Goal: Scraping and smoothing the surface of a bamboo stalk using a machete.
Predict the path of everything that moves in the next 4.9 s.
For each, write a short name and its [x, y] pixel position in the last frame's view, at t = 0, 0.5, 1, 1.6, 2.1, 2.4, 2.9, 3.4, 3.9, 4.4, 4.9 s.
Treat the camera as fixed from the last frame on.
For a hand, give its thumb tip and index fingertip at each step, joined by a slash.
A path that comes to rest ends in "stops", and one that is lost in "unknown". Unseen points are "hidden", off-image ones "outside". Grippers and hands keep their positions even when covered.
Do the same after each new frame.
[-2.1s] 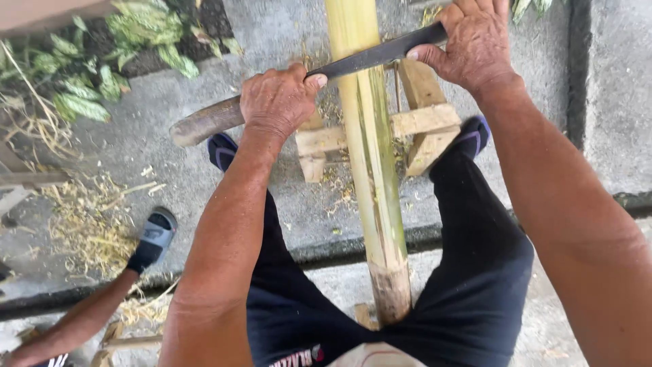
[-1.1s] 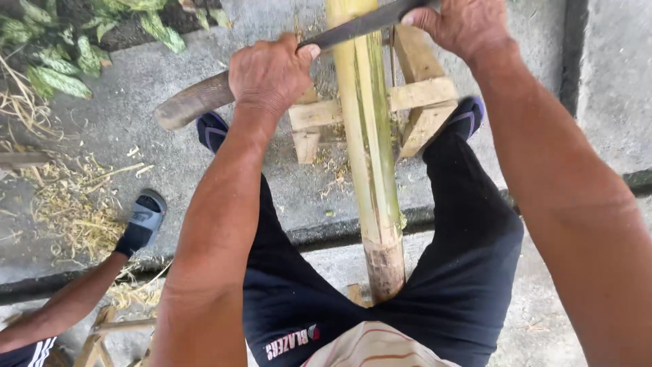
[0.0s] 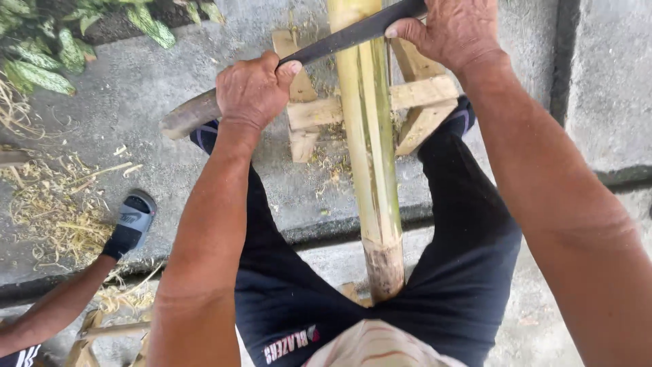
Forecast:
machete with wooden handle: [316, 51] [349, 230] [344, 181] [332, 115] [323, 33] [324, 48] [335, 139] [347, 241] [330, 29] [359, 185] [333, 84]
left hand: [298, 63]/[274, 72] [337, 232]/[315, 236] [331, 194]/[310, 198] [317, 124]/[299, 135] [308, 40]/[285, 51] [316, 55]/[294, 65] [325, 149]/[302, 160] [340, 241]/[319, 244] [315, 43]/[292, 51] [346, 191]/[323, 201] [316, 100]/[296, 109]

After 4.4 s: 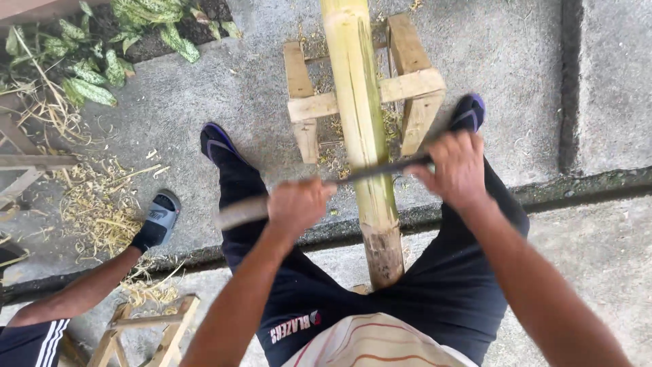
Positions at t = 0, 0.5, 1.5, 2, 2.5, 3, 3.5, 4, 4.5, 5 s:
machete with wooden handle: [344, 180] [319, 90] [304, 59] [303, 90] [301, 60] [318, 149] [295, 83] [311, 154] [313, 137] [320, 172]
left hand: [333, 186]/[313, 197] [304, 104]/[288, 114] [292, 74]/[279, 90] [291, 105]/[275, 119] [292, 68]/[276, 76] [302, 150]/[285, 161] [283, 101]/[269, 114] [303, 166]/[286, 173] [303, 161]/[286, 169] [314, 181]/[294, 193]
right hand: [404, 171]/[429, 152] [380, 78]/[412, 61] [368, 45]/[400, 24] [362, 77]/[389, 55] [369, 43]/[400, 15] [372, 129]/[402, 109] [346, 66]/[378, 39] [372, 145]/[398, 122] [376, 136]/[400, 115] [383, 162]/[403, 142]

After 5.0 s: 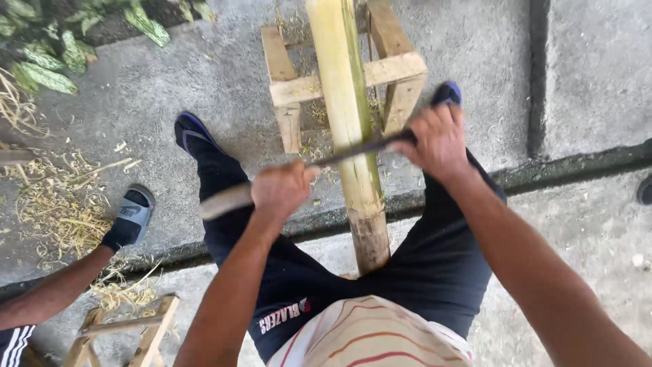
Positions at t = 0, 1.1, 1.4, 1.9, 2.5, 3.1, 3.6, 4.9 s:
machete with wooden handle: [326, 162] [325, 148] [325, 143] [314, 126] [320, 155] [322, 164] [330, 188] [336, 219]
left hand: [320, 171]/[298, 183] [311, 161]/[293, 170] [312, 154]/[294, 165] [307, 136]/[291, 148] [311, 160]/[290, 169] [312, 173]/[292, 184] [315, 186]/[296, 197] [323, 223]/[304, 227]
right hand: [391, 151]/[411, 130] [381, 141]/[402, 117] [380, 131]/[410, 109] [378, 108]/[405, 86] [384, 141]/[412, 125] [382, 156]/[409, 139] [381, 172]/[406, 153] [391, 210]/[413, 190]

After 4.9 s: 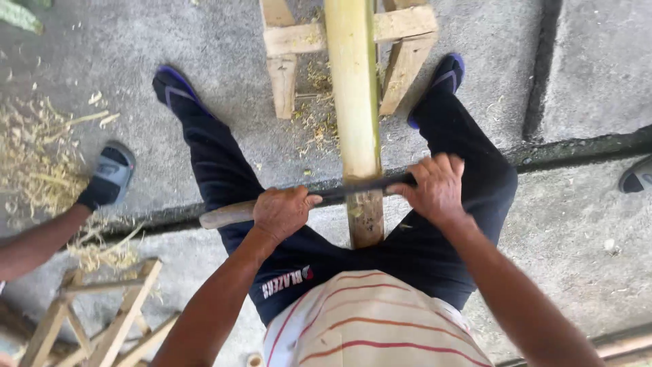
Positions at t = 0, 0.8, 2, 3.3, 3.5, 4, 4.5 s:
machete with wooden handle: [331, 193] [335, 175] [334, 169] [318, 64] [316, 56] [322, 4] outside
left hand: [318, 197]/[298, 200] [334, 182]/[314, 192] [322, 171]/[307, 183] [268, 92]/[255, 61] [258, 68]/[247, 64] [256, 15]/[251, 13] [256, 21]/[247, 15]
right hand: [388, 184]/[411, 165] [401, 162]/[420, 139] [373, 155]/[408, 140] [405, 34]/[422, 27] [425, 21]/[424, 11] [436, 2]/outside outside

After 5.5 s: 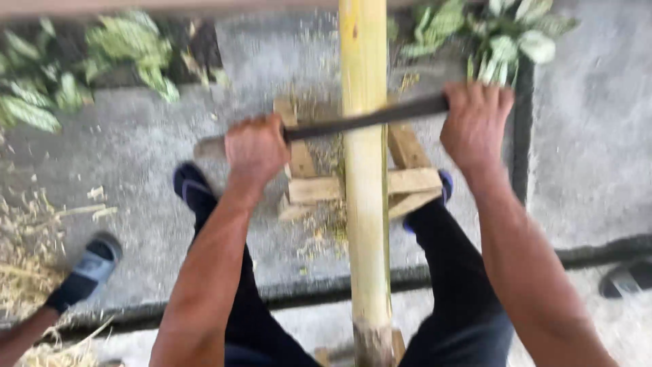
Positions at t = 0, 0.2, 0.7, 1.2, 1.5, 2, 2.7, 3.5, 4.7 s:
machete with wooden handle: [344, 124] [343, 150] [342, 162] [341, 171] [333, 157] [267, 139] [251, 233] [253, 295] [273, 255]
left hand: [292, 157]/[274, 154] [287, 160]/[273, 163] [274, 154]/[268, 150] [275, 162]/[272, 158] [278, 167]/[270, 166] [275, 189]/[264, 179] [311, 294]/[300, 288] [314, 316]/[310, 314] [310, 287]/[313, 289]
right hand: [457, 127]/[445, 111] [454, 135]/[442, 118] [448, 134]/[437, 116] [447, 149]/[439, 130] [437, 154]/[430, 137] [403, 82]/[406, 42] [351, 201]/[344, 182] [395, 294]/[393, 281] [349, 280]/[370, 243]

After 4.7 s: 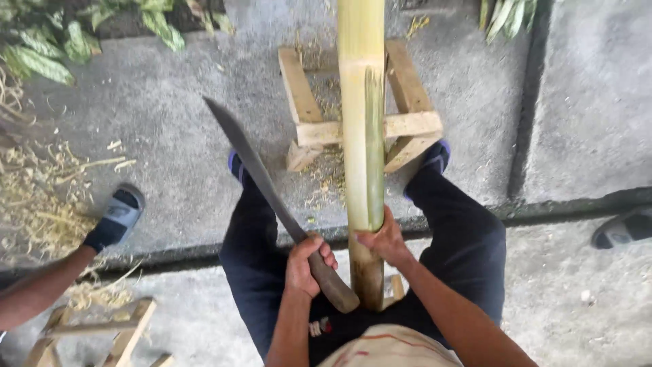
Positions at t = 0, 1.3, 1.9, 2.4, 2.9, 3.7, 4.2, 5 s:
machete with wooden handle: [280, 209] [288, 255] [292, 231] [296, 240] [296, 246] [393, 243] [335, 235] [353, 97]
partly scraped bamboo stalk: [363, 122] [365, 141] [372, 128] stops
left hand: [317, 240]/[320, 243] [314, 262]/[320, 269] [318, 245]/[323, 253] [323, 256]/[328, 262] [324, 262]/[330, 268] [395, 304]/[397, 302] [344, 255]/[356, 266] [341, 108]/[317, 118]
right hand: [355, 234]/[375, 202] [364, 227]/[391, 203] [381, 120]/[391, 117] [547, 201]/[577, 185] [547, 304]/[546, 296] [415, 172]/[406, 176] [374, 221]/[376, 229] [419, 98]/[436, 90]

